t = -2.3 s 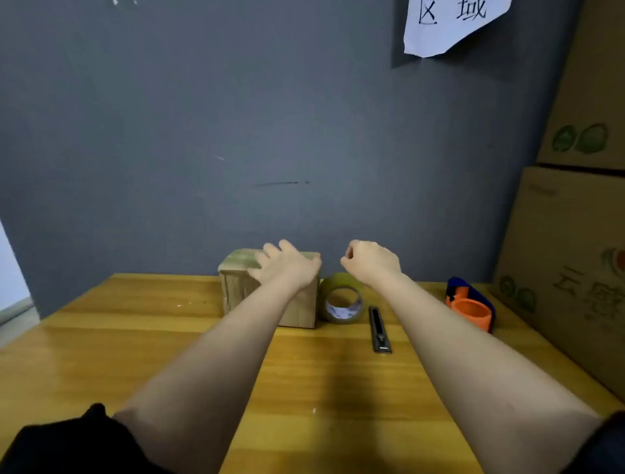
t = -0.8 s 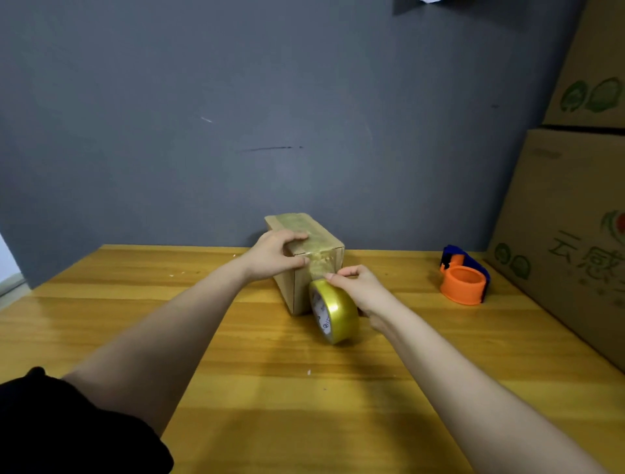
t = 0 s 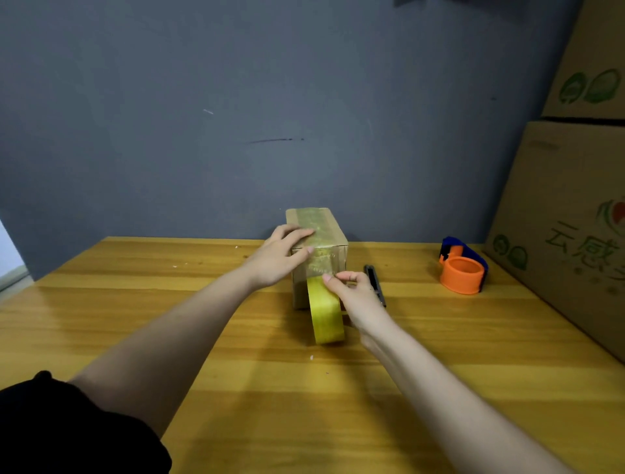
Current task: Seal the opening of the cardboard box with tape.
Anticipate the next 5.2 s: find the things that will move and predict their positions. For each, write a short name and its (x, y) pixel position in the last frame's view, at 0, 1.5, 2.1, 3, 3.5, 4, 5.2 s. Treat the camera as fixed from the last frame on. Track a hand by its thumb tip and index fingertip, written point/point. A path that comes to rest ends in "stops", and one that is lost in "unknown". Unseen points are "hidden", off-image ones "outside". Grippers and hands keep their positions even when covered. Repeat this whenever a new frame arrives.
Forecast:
black utility knife: (375, 285) (382, 283) (401, 297) (404, 300) (406, 308) (401, 307) (410, 300)
left hand: (313, 247)/(314, 229) (389, 289)/(378, 279) (395, 300)/(389, 291) (399, 306)/(415, 302) (401, 303)/(409, 300) (395, 299)/(406, 290) (420, 297)/(401, 280)
right hand: (324, 272)/(334, 272) (395, 283)/(382, 283) (408, 299)/(396, 300) (409, 308)/(400, 313) (400, 314)/(391, 311) (404, 307)/(402, 327) (407, 300)/(395, 307)

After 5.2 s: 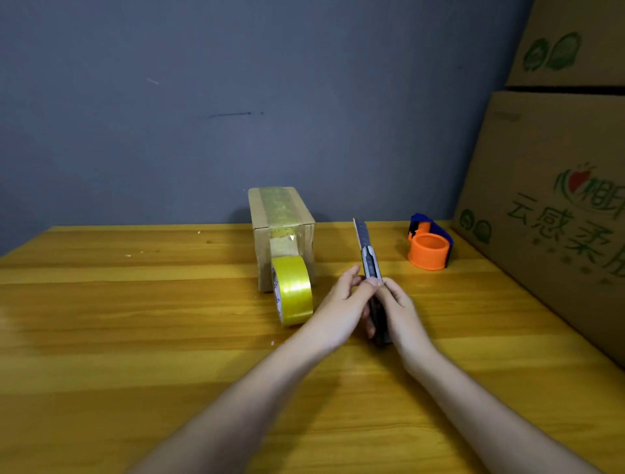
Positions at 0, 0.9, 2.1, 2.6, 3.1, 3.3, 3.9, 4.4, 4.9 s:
yellowish tape roll: (292, 290) (292, 290) (280, 294) stops
black utility knife: (372, 279) (313, 265) (308, 254) (267, 243) (275, 250) (280, 250) (286, 252) (298, 254) (323, 259)
left hand: (380, 276)/(364, 259) (287, 255)/(279, 213) (276, 262)/(275, 221) (277, 263)/(274, 220) (278, 262)/(275, 220) (278, 262)/(276, 220) (277, 263)/(275, 220) (277, 263)/(274, 219) (276, 264)/(273, 213)
right hand: (369, 279)/(357, 286) (297, 275)/(309, 265) (336, 260)/(330, 269) (305, 250)/(313, 235) (313, 258)/(329, 249) (317, 258)/(335, 249) (325, 264)/(337, 252) (327, 261)/(339, 250) (338, 276)/(356, 281)

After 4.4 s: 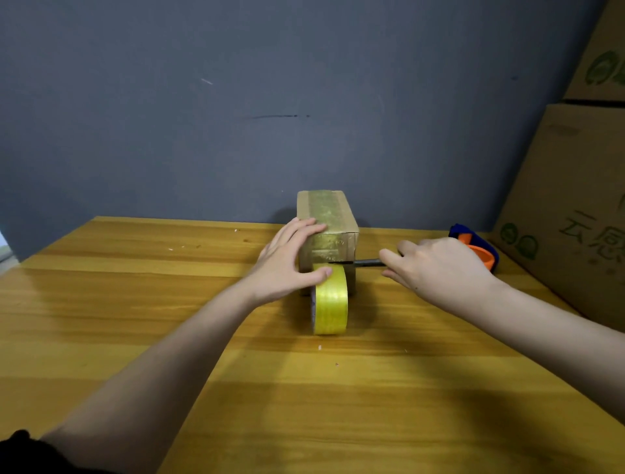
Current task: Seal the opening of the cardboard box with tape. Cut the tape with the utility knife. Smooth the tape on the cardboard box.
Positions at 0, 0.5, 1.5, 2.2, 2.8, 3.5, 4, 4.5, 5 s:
yellowish tape roll: (329, 300) (331, 300) (352, 311) (422, 313) (422, 311) (429, 319) stops
black utility knife: (374, 263) (401, 270) (413, 283) (487, 322) (476, 324) (497, 349) stops
left hand: (333, 268)/(326, 223) (331, 269)/(327, 217) (360, 284)/(358, 286) (447, 327)/(433, 304) (449, 325)/(432, 304) (337, 235)/(343, 224) (319, 218)/(333, 213) (320, 287)/(338, 224) (327, 279)/(347, 227)
right hand: (382, 269)/(393, 259) (395, 285)/(411, 292) (378, 284)/(375, 290) (469, 329)/(479, 316) (461, 325)/(480, 318) (370, 253)/(368, 273) (331, 240)/(323, 253) (335, 261)/(328, 269) (343, 265)/(335, 273)

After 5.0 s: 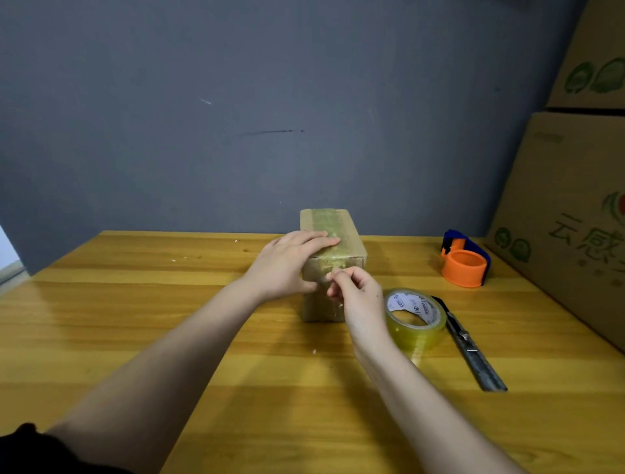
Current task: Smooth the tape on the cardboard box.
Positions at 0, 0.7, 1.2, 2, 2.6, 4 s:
left hand: (320, 284)/(338, 234) (319, 286)/(338, 236) (324, 287)/(339, 238) (334, 269)/(341, 236) (332, 276)/(341, 236) (335, 264)/(339, 239)
right hand: (333, 271)/(326, 278) (339, 266)/(331, 280) (338, 282)/(330, 294) (339, 278)/(329, 293) (336, 275)/(330, 302) (336, 270)/(342, 236)

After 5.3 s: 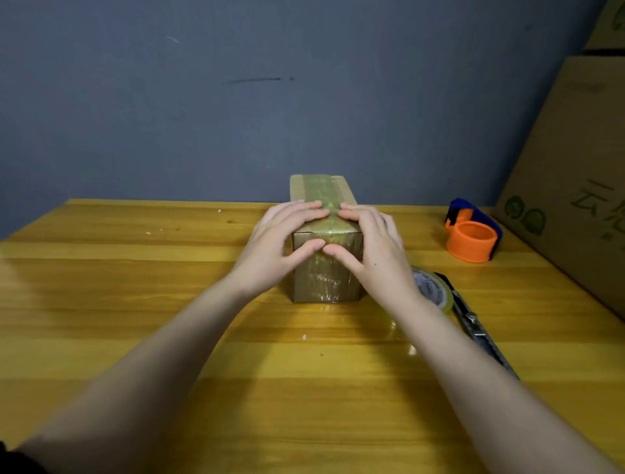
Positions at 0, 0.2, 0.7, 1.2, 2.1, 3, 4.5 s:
small cardboard box: (325, 237) (325, 237) (325, 237) (325, 237) (325, 237) (325, 237) (301, 232)
left hand: (323, 236)/(327, 209) (325, 248)/(326, 209) (320, 249)/(328, 208) (318, 235)/(328, 210) (337, 234)/(330, 213) (324, 274)/(321, 211) (331, 255)/(338, 216)
right hand: (324, 244)/(341, 212) (322, 257)/(340, 211) (320, 228)/(337, 213) (322, 241)/(340, 211) (341, 228)/(336, 211) (333, 271)/(339, 208) (346, 241)/(354, 205)

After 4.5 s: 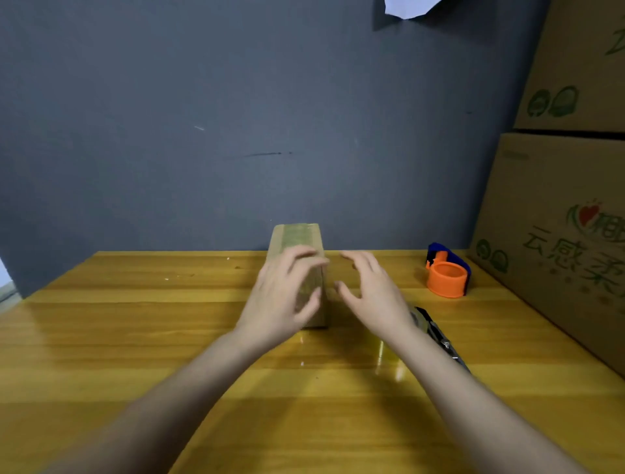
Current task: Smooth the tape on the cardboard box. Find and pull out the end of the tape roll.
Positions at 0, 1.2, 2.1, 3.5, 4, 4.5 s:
yellowish tape roll: (405, 330) (371, 313) (359, 319) stops
left hand: (320, 288)/(325, 259) (371, 334)/(366, 324) (355, 321)/(373, 312) (346, 323)/(359, 305) unknown
right hand: (334, 278)/(339, 250) (372, 298)/(373, 271) (352, 331)/(363, 279) (348, 327)/(360, 281) stops

